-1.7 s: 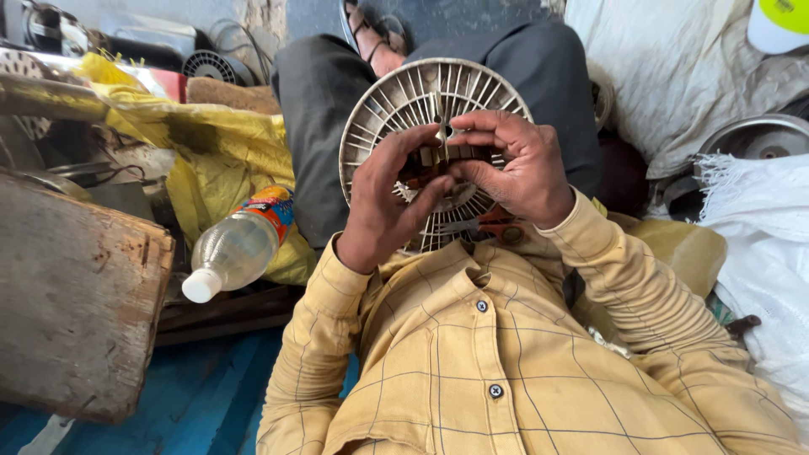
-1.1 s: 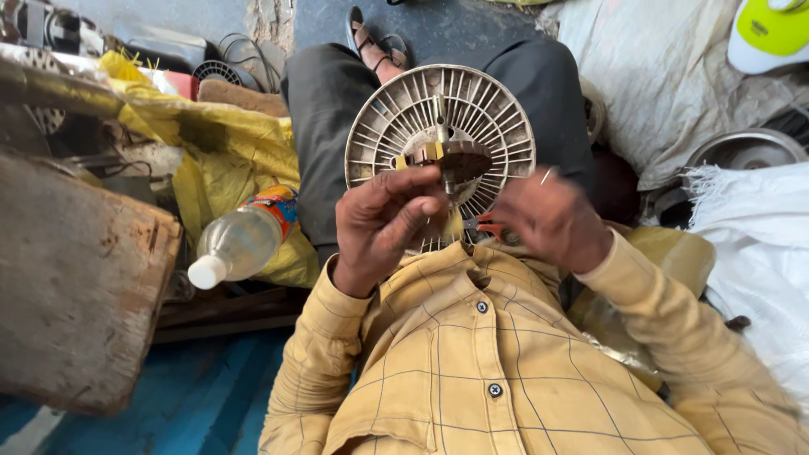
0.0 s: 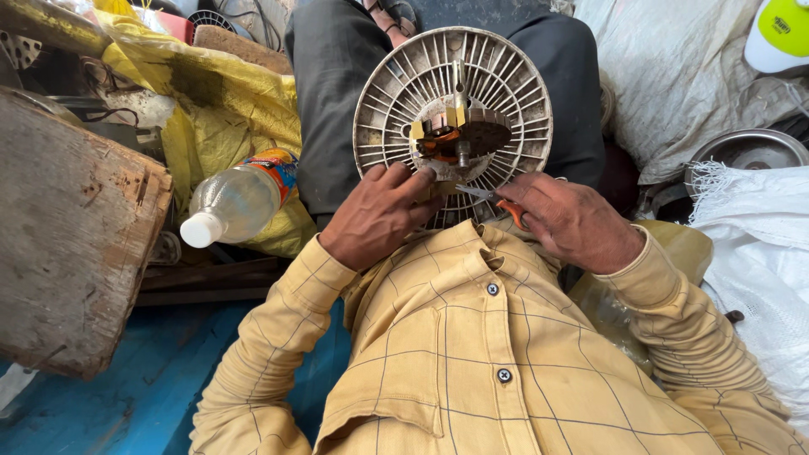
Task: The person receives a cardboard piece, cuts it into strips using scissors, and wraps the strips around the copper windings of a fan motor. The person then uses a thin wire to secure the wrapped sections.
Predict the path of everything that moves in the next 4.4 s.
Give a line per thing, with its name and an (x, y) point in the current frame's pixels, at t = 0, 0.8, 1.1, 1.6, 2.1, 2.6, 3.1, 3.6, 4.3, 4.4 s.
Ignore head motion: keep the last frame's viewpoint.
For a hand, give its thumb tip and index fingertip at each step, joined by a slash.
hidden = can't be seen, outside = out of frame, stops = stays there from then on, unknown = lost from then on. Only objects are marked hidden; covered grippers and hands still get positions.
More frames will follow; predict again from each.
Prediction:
fan motor stator with shaft and copper windings: (461, 136) (461, 136) (461, 136) (461, 136) (461, 136) (461, 136) (471, 125) (466, 126) (460, 118) (461, 116)
orange-handled scissors: (498, 201) (473, 192) (476, 195) (463, 207) (479, 213) (505, 204) stops
olive-yellow cardboard strip: (437, 190) (426, 115) (425, 124) (434, 130) (394, 129) (451, 136) (502, 143) (505, 129) (468, 111) (471, 107)
left hand: (416, 219)/(435, 203) (415, 152)/(422, 132) (427, 162)/(424, 126) (441, 161)/(438, 120) (398, 157)/(386, 121) (471, 158)/(468, 146) (500, 154)/(507, 129) (492, 146)/(511, 102) (463, 133)/(442, 63) (460, 124)/(448, 57)
right hand: (524, 218)/(500, 186) (485, 230)/(470, 177) (482, 238)/(460, 180) (476, 255)/(450, 193) (505, 225)/(492, 209) (496, 190)/(501, 153) (507, 162)/(517, 139) (504, 146)/(528, 115) (475, 129)/(477, 101) (472, 127)/(477, 99)

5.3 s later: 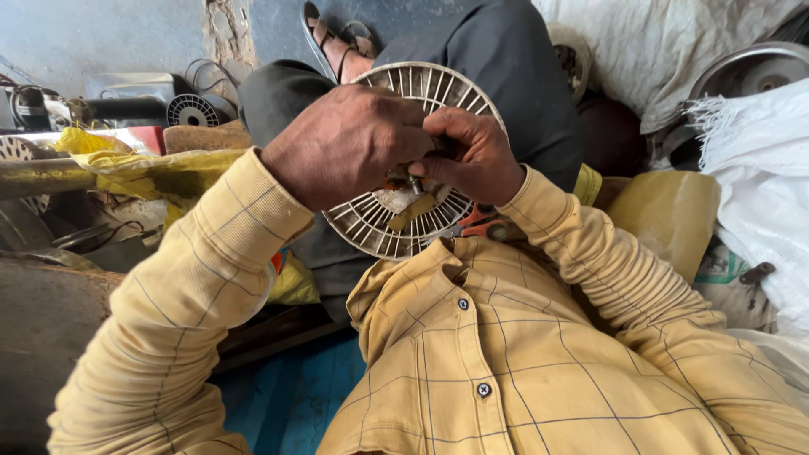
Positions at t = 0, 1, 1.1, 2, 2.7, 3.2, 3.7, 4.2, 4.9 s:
fan motor stator with shaft and copper windings: (420, 162) (400, 159) (396, 166) (405, 167) (403, 175) stops
orange-handled scissors: (473, 220) (473, 220) (473, 220) (473, 220) (453, 238) (484, 228) (482, 226) (452, 244) (433, 230)
olive-yellow cardboard strip: (415, 210) (415, 210) (415, 210) (415, 210) (416, 207) (419, 209) (425, 205) (390, 219) (414, 215)
left hand: (413, 174)/(409, 159) (420, 163)/(378, 97) (417, 163)/(374, 102) (368, 203)/(362, 192) (411, 221)/(413, 205) (413, 219)/(412, 203) (418, 218)/(422, 204) (389, 213)/(378, 207) (414, 220)/(416, 215)
right hand: (417, 171)/(416, 144) (430, 160)/(419, 147) (434, 162)/(420, 147) (449, 162)/(449, 139) (488, 237)/(464, 224) (511, 228)/(476, 202) (507, 226)/(479, 195) (482, 256)/(456, 202) (458, 252)/(432, 197)

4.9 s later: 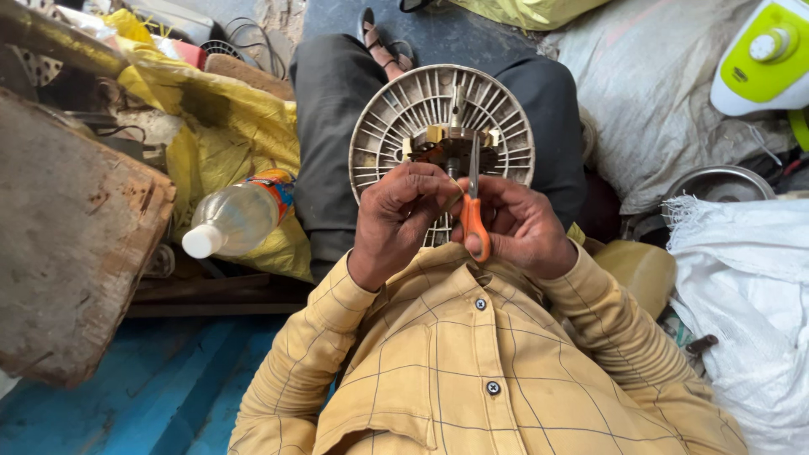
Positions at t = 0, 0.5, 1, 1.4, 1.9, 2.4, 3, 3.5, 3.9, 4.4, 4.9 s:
orange-handled scissors: (473, 202) (480, 206) (466, 226) (464, 228) (452, 231) (450, 227) (451, 225) (456, 220) (457, 211) (466, 218) (478, 213)
olive-yellow cardboard strip: (453, 190) (453, 159) (444, 155) (420, 152) (425, 149) (424, 148) (428, 149) (439, 166) (438, 166) (456, 183) (467, 201)
left hand: (445, 199)/(452, 192) (433, 204)/(445, 194) (433, 199)/(427, 181) (426, 187)/(411, 151) (428, 183)/(429, 155) (437, 184)/(431, 144) (441, 187)/(433, 145) (448, 202)/(443, 163) (434, 182)/(436, 155) (450, 197)/(457, 169) (463, 210)/(472, 181)
right hand: (475, 240)/(463, 186) (482, 243)/(469, 188) (474, 265)/(457, 211) (471, 265)/(455, 211) (462, 273)/(442, 216) (456, 269)/(441, 209) (456, 262)/(442, 208) (460, 244)/(448, 201) (460, 252)/(454, 191) (461, 247)/(459, 189) (473, 228)/(471, 179)

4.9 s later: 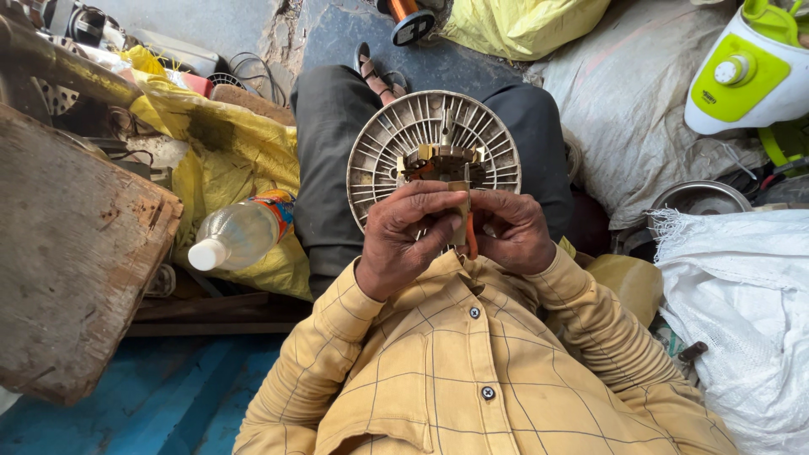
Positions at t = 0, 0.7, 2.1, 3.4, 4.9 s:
olive-yellow cardboard strip: (459, 212) (452, 204) (445, 173) (433, 155) (466, 161)
left hand: (456, 223)/(463, 195) (449, 221)/(459, 193) (433, 183)/(427, 169) (436, 169)/(420, 140) (441, 167)/(444, 165)
right hand: (466, 241)/(462, 194) (475, 251)/(468, 194) (457, 186)/(463, 173) (441, 172)/(452, 146) (437, 187)/(441, 143)

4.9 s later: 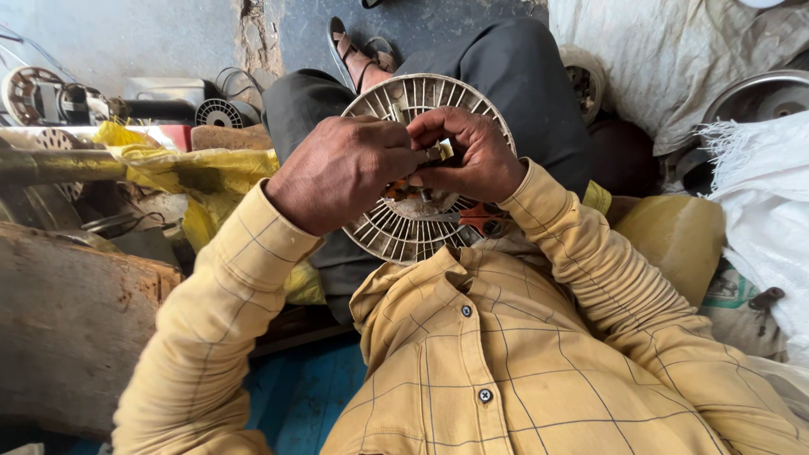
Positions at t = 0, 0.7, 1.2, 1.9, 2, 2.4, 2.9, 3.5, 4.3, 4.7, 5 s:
fan motor stator with shaft and copper windings: (423, 164) (424, 161) (407, 170) (417, 169) (417, 167) (426, 168) (437, 168) (420, 168) stops
olive-yellow cardboard strip: (436, 152) (431, 155) (393, 171) (422, 155) (424, 154) (426, 149) hidden hidden hidden hidden hidden
left hand: (405, 171)/(409, 168) (410, 216)/(400, 201) (414, 184)/(369, 133) (411, 178)/(405, 169) (411, 175)/(404, 168) (411, 176)/(413, 155) (426, 171)/(424, 154) (406, 188)/(395, 181) (399, 131)/(384, 131) (399, 125)/(395, 119) (373, 198)/(374, 194)
right hand: (416, 185)/(409, 135) (414, 181)/(402, 146) (423, 188)/(405, 170) (436, 164)/(445, 136) (442, 163)/(448, 141) (444, 162)/(439, 141) (456, 164)/(452, 146) (439, 114)/(406, 98) (383, 97)/(396, 84) (422, 98)/(428, 91) (395, 156)/(404, 141)

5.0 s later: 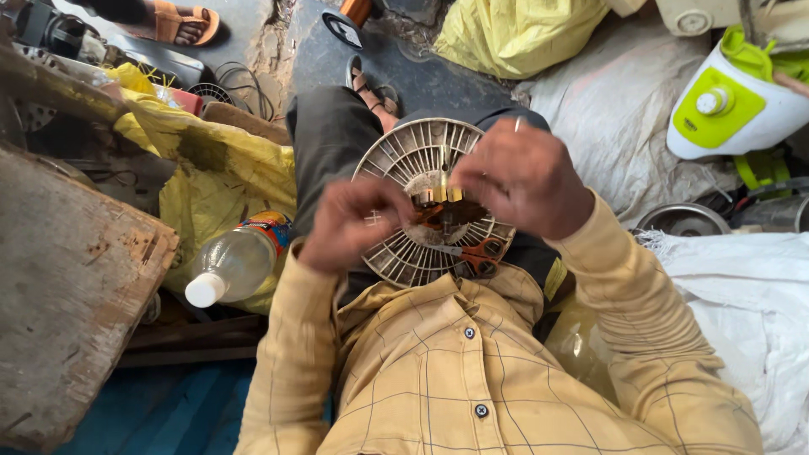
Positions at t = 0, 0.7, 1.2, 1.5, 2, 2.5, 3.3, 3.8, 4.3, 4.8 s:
fan motor stator with shaft and copper windings: (445, 205) (445, 205) (445, 205) (453, 200) (445, 197) (443, 193) (437, 180) (436, 187) stops
spool of thin copper wire: (351, 15) (295, 16) (270, 13) (267, 23) (268, 24) (271, 17) (383, 48) stops
left hand: (412, 215)/(414, 212) (458, 230)/(433, 212) (391, 178)/(388, 170) (435, 182)/(432, 152) (440, 209)/(437, 175) (432, 209)/(434, 178) (432, 196)/(431, 167) (428, 201)/(427, 173) stops
right hand: (451, 183)/(464, 172) (584, 202)/(606, 187) (668, 260)/(678, 241) (661, 292)/(672, 277) (660, 103)/(665, 108) (716, 141)/(736, 128) (686, 138)/(703, 134) (705, 156)/(722, 153) (719, 169)/(739, 169) (697, 157)/(716, 153)

